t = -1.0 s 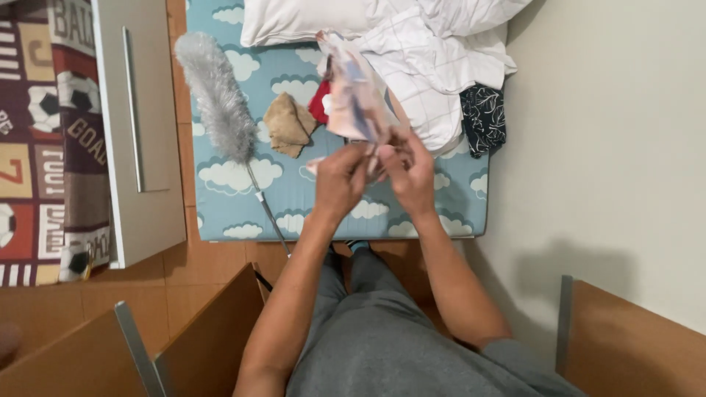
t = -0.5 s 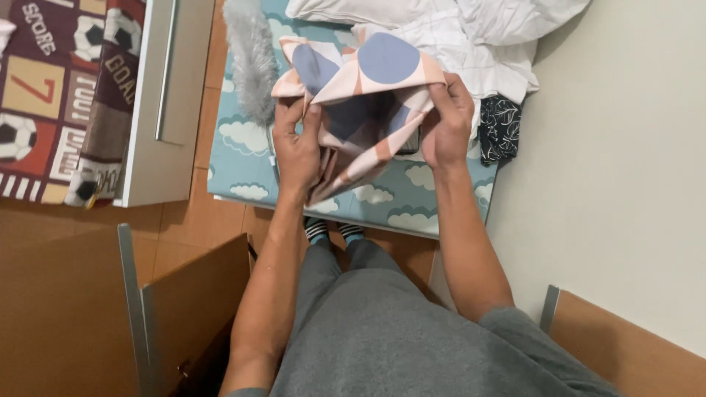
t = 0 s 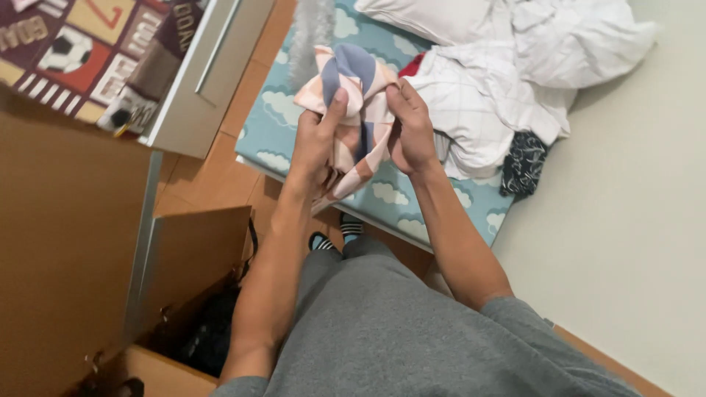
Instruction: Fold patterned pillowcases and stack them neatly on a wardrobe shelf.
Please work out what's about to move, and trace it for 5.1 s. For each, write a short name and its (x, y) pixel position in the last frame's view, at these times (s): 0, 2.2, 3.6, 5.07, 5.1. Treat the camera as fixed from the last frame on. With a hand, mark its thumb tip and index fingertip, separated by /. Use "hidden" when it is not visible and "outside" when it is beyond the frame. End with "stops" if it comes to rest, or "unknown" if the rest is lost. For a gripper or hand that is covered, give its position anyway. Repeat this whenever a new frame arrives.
peach and blue geometric patterned pillowcase: (353, 116) (436, 20) (403, 99) (392, 82) (391, 82)
left hand: (342, 94)/(356, 87) (252, 7)/(246, 8) (304, 163)/(300, 162) (312, 154)/(312, 146) (318, 154)/(319, 146)

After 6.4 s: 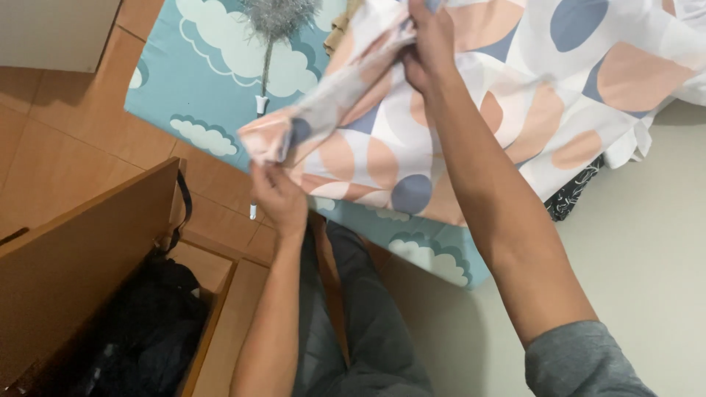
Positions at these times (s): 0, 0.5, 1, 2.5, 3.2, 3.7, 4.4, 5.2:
peach and blue geometric patterned pillowcase: (496, 88) (482, 94) (411, 86) (421, 109) (411, 101) (422, 105) (452, 132) (471, 134)
left hand: (270, 163)/(270, 152) (266, 194)/(267, 176) (225, 167)/(209, 159) (438, 237)/(438, 223) (372, 194)/(367, 191) (223, 172)/(190, 173) (330, 214)/(324, 210) (381, 214)/(368, 189)
right hand: (412, 1)/(406, 3) (369, 41)/(365, 35) unknown

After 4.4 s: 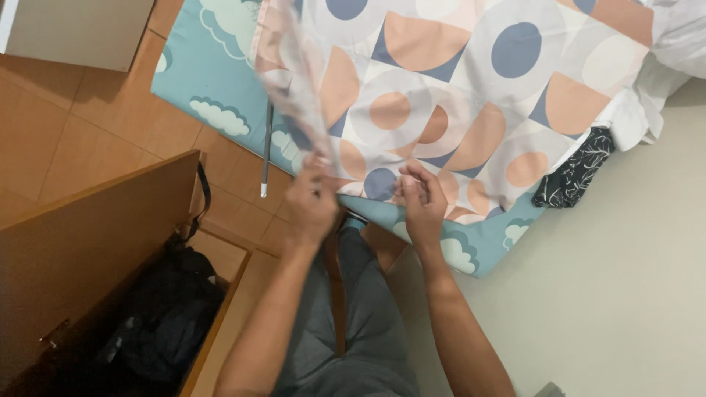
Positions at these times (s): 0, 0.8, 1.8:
peach and blue geometric patterned pillowcase: (441, 94) (460, 97) (447, 91)
left hand: (326, 172)/(321, 168) (375, 175)/(364, 152) (290, 156)/(289, 153)
right hand: (411, 181)/(412, 169) (398, 137)/(392, 131) (388, 128)/(382, 120)

